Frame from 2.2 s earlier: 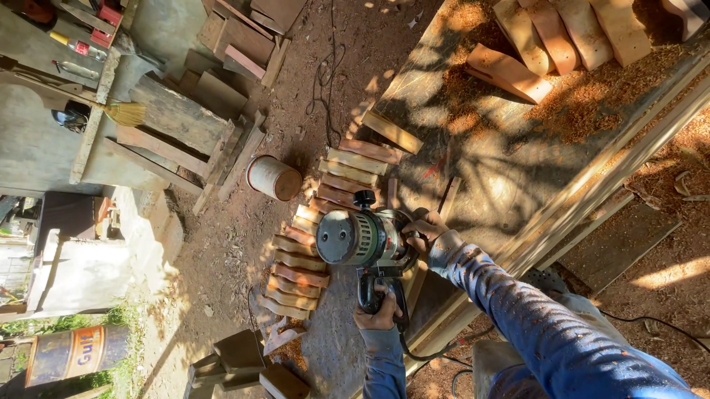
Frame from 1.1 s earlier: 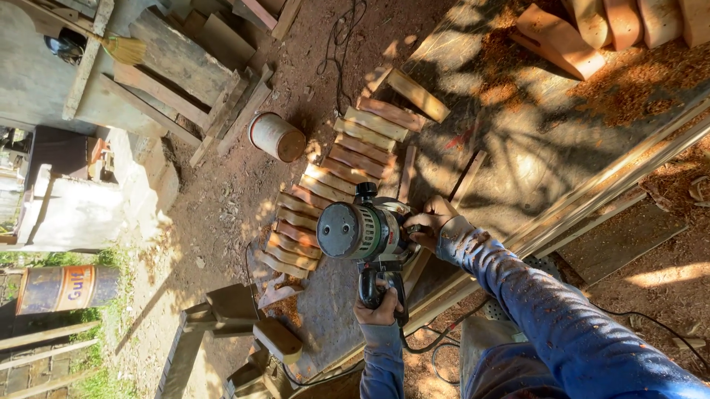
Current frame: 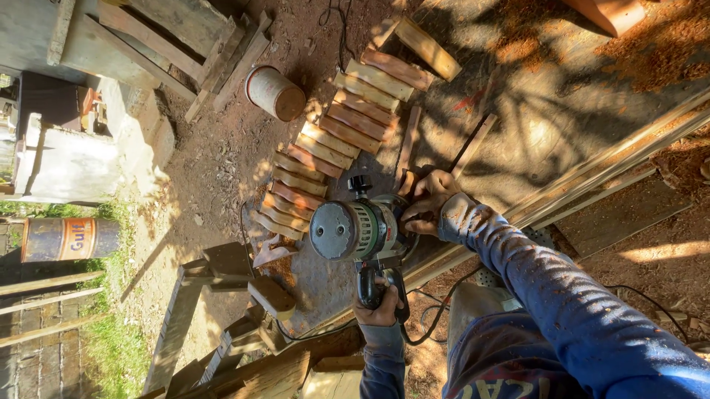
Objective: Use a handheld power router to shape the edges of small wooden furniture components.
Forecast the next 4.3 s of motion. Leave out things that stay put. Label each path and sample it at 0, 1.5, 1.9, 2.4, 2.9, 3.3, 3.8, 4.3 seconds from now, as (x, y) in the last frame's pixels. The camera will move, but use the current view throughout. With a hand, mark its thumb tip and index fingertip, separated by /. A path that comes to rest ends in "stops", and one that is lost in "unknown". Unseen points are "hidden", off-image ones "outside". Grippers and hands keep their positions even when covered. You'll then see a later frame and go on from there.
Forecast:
green and silver handheld power router: (357, 233) (356, 255) (350, 252) (323, 265) (316, 275) (323, 283) (312, 265) (359, 197)
curved notched wooden piece: (407, 186) (404, 197) (402, 198) (408, 218) (395, 186) (405, 213) (403, 219) (405, 228)
left hand: (393, 292)/(382, 283) (406, 304)/(394, 296) (392, 306)/(378, 296) (341, 318)/(328, 308) (333, 328)/(320, 317) (348, 341)/(333, 323) (341, 313)/(334, 310) (381, 254)/(371, 244)
right hand: (412, 227)/(411, 223) (408, 234)/(409, 228) (411, 237)/(410, 228) (432, 218)/(420, 198) (403, 199)/(401, 186) (405, 224)/(397, 188) stops

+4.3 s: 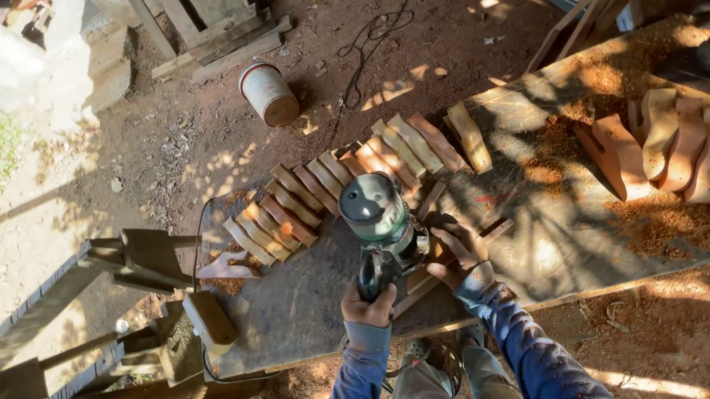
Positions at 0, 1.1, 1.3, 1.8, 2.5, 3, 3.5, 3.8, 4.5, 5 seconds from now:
green and silver handheld power router: (383, 225) (361, 232) (360, 231) (355, 232) (353, 235) (363, 234) (379, 227) (386, 223) (406, 215) (419, 210)
left hand: (388, 289)/(378, 275) (371, 301)/(368, 293) (371, 300)/(367, 292) (368, 301)/(362, 291) (369, 303)/(360, 293) (375, 301)/(370, 293) (377, 295)/(376, 286) (378, 290)/(376, 280) (389, 280)/(388, 271) (402, 277)/(401, 267)
right hand: (427, 268)/(434, 232) (430, 253)/(434, 242) (426, 255)/(430, 241) (418, 256)/(419, 241) (416, 257)/(416, 242) (430, 255)/(435, 241) (462, 257)/(462, 248) (466, 261)/(466, 250) (466, 255)/(472, 244) (474, 251)/(477, 240)

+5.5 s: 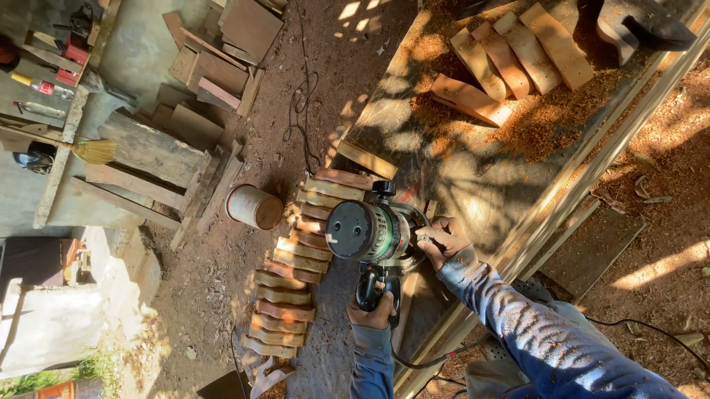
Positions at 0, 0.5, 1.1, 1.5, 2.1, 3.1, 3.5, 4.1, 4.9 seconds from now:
green and silver handheld power router: (371, 233) (374, 227) (375, 227) (375, 227) (332, 279) (316, 322) (313, 319) (297, 318) (322, 323)
curved notched wooden piece: hidden hidden hidden hidden (402, 260) (396, 292) (388, 299) (399, 289) (416, 271)
left hand: (387, 295)/(380, 286) (387, 290)/(379, 277) (387, 291)/(380, 280) (387, 291)/(374, 273) (349, 348)/(337, 335) (307, 353)/(300, 336) (305, 346)/(285, 322) (284, 378)/(279, 359) (320, 387)/(307, 369)
right hand: (419, 243)/(418, 233) (423, 239)/(424, 229) (425, 239)/(426, 229) (426, 238)/(426, 229) (425, 246)/(420, 219) (390, 289)/(391, 259) (399, 324)/(366, 279) (402, 290)/(390, 252) (289, 281)/(284, 246)

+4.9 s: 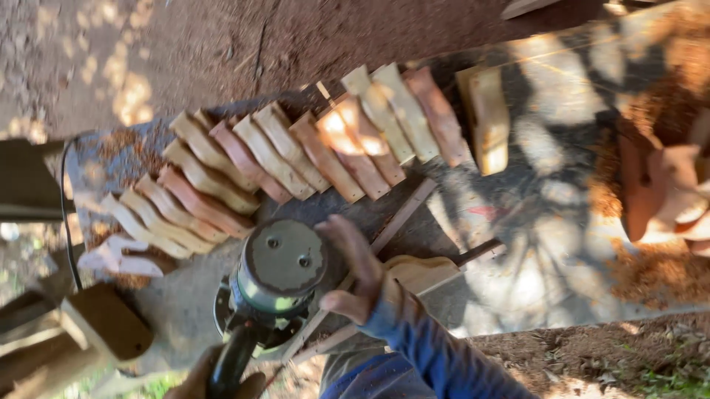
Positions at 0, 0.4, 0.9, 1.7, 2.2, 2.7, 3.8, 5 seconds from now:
green and silver handheld power router: (275, 283) (297, 298) (417, 307) (380, 265) (400, 271) (413, 289) (418, 297) (382, 287)
curved notched wooden piece: (419, 273) (419, 273) (406, 287) (382, 312) (380, 308) (386, 328) (380, 331) (375, 320)
left hand: (260, 384)/(238, 343) (292, 383)/(273, 355) (380, 356)/(368, 335) (367, 352)/(358, 330) (377, 361)/(370, 339) (383, 375)/(380, 356) (387, 385)/(386, 361) (360, 373)/(360, 356)
right hand: (322, 307)/(329, 226) (301, 379)/(318, 272) outside/(490, 303) (506, 363)/(528, 369) (522, 375)/(530, 367) outside outside (521, 396)/(526, 390)

